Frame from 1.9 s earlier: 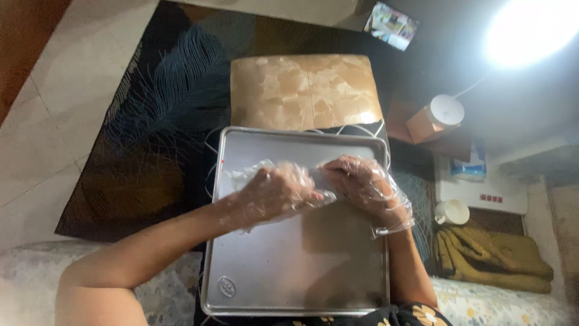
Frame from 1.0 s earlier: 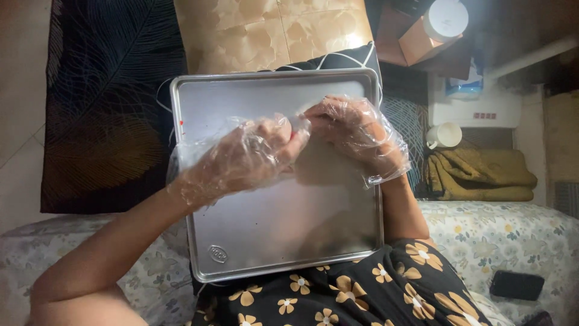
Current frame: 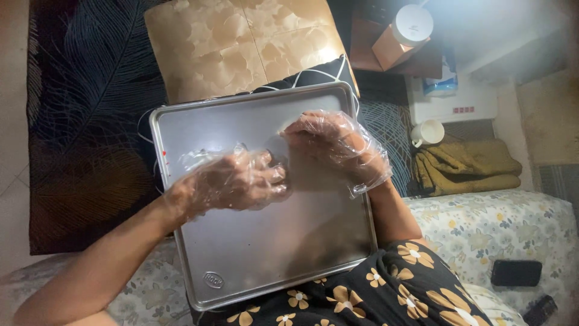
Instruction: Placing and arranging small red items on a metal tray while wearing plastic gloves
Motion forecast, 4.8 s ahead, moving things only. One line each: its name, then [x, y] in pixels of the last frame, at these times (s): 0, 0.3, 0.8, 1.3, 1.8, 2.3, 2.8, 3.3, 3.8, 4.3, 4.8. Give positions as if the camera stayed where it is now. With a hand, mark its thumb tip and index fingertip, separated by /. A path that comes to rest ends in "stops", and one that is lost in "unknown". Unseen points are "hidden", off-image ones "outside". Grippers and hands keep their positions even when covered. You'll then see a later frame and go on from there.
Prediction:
large lump of red dough: hidden hidden [265, 161] [291, 163] hidden hidden hidden [266, 156] hidden hidden hidden
left hand: [277, 187]/[277, 183] [281, 166]/[280, 173] [273, 181]/[276, 176] [292, 168]/[272, 172] [293, 196]/[283, 176] [297, 183]/[275, 175] [286, 176]/[280, 177] [295, 199]/[296, 171] [287, 166]/[272, 174] [285, 176]/[284, 169] [295, 160]/[278, 161]

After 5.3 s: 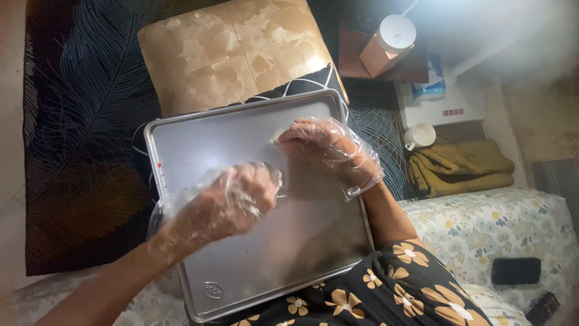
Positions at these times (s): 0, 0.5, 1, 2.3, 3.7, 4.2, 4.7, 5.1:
left hand: [273, 190]/[259, 168] [281, 163]/[268, 174] [274, 186]/[268, 175] [276, 178]/[270, 183] [279, 217]/[278, 191] [291, 187]/[275, 189] [277, 218]/[279, 199] [287, 175]/[282, 172]

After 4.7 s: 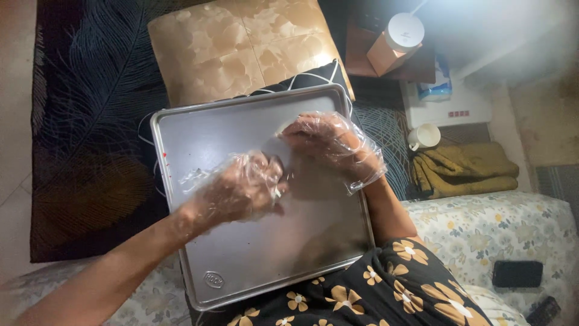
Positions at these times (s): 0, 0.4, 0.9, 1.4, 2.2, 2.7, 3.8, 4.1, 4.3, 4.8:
large lump of red dough: hidden hidden [268, 178] hidden hidden [271, 176] [255, 158] [267, 185] [257, 191] [238, 185]
left hand: [282, 207]/[284, 189] [292, 166]/[287, 162] [270, 198]/[268, 155] [228, 175]/[245, 153] [223, 174]/[217, 157] [212, 151]/[200, 126] [203, 175]/[222, 154] [227, 169]/[228, 152] [220, 174]/[220, 161] [192, 180]/[193, 169]
right hand: [287, 141]/[282, 138] [288, 142]/[282, 138] [263, 187]/[257, 157] [268, 179]/[250, 143] [246, 178]/[242, 155] [273, 180]/[261, 161] [253, 149]/[231, 145] [273, 188]/[265, 181] [253, 198]/[255, 182] [243, 205]/[234, 177]

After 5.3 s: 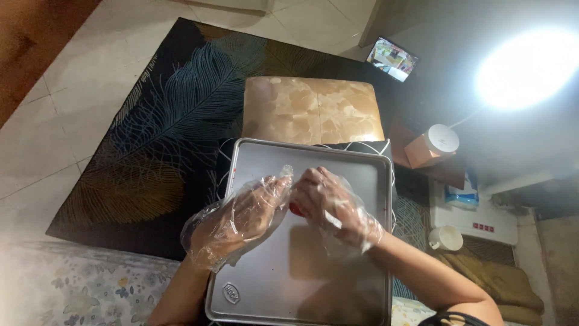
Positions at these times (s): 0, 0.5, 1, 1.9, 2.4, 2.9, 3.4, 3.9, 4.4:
large lump of red dough: [297, 208] [313, 204] hidden hidden hidden hidden [296, 212] hidden hidden
left hand: [270, 190]/[271, 183] [276, 199]/[277, 192] [269, 205]/[283, 198] [272, 188]/[291, 180] [283, 180]/[298, 169] [278, 201]/[284, 167] [292, 212]/[293, 174] [278, 184]/[291, 171] [278, 188]/[289, 167]
right hand: [295, 201]/[309, 208] [308, 192]/[301, 191] [295, 234]/[294, 218] [292, 206]/[286, 198] [300, 213]/[282, 208] [299, 217]/[296, 197] [291, 204]/[295, 201] [296, 214]/[289, 200] [303, 215]/[306, 204]

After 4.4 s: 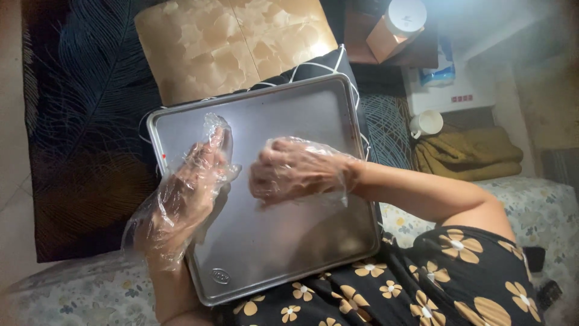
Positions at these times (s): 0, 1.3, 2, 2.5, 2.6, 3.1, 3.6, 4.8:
large lump of red dough: hidden [262, 164] [276, 147] [272, 151] stops
left hand: [215, 164]/[216, 135] [278, 182]/[261, 141] [285, 157]/[268, 142] [282, 155]/[264, 145] [277, 151]/[262, 140] [263, 150]/[257, 141] [281, 162]/[268, 150] [277, 159]/[261, 154]
right hand: [257, 182]/[255, 169] [270, 175]/[257, 151] [283, 147]/[278, 145] [274, 153]/[273, 147] [271, 155]/[274, 144] [278, 161]/[278, 147] [277, 154]/[270, 142] [284, 152]/[282, 143]

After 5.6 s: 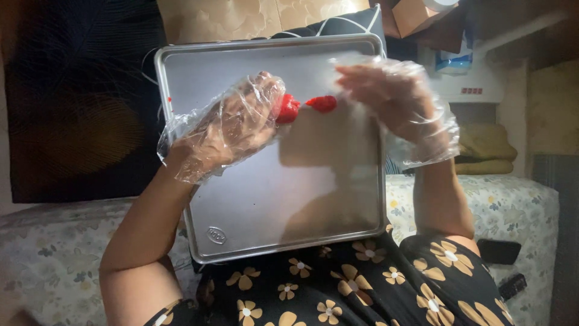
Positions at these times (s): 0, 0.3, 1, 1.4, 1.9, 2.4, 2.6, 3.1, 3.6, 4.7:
small piece of red dough: [322, 103] [322, 104] [323, 106] [329, 101] [339, 92] [339, 92] [339, 92] [339, 92] [340, 87] hidden
left hand: [280, 126]/[276, 104] [272, 124]/[275, 91] [284, 126]/[277, 94] [279, 129]/[280, 99] [287, 124]/[280, 100] [280, 134]/[280, 96] [281, 131]/[280, 96] [277, 127]/[277, 91] [283, 125]/[287, 105] [291, 128]/[279, 103]
right hand: [352, 109]/[336, 86] [336, 96]/[307, 93] [335, 97]/[330, 96] [327, 114]/[323, 92] [343, 92]/[338, 83] [348, 81]/[339, 70] [344, 99]/[326, 97] [356, 88]/[357, 79] [338, 90]/[334, 81] [324, 97]/[329, 89]

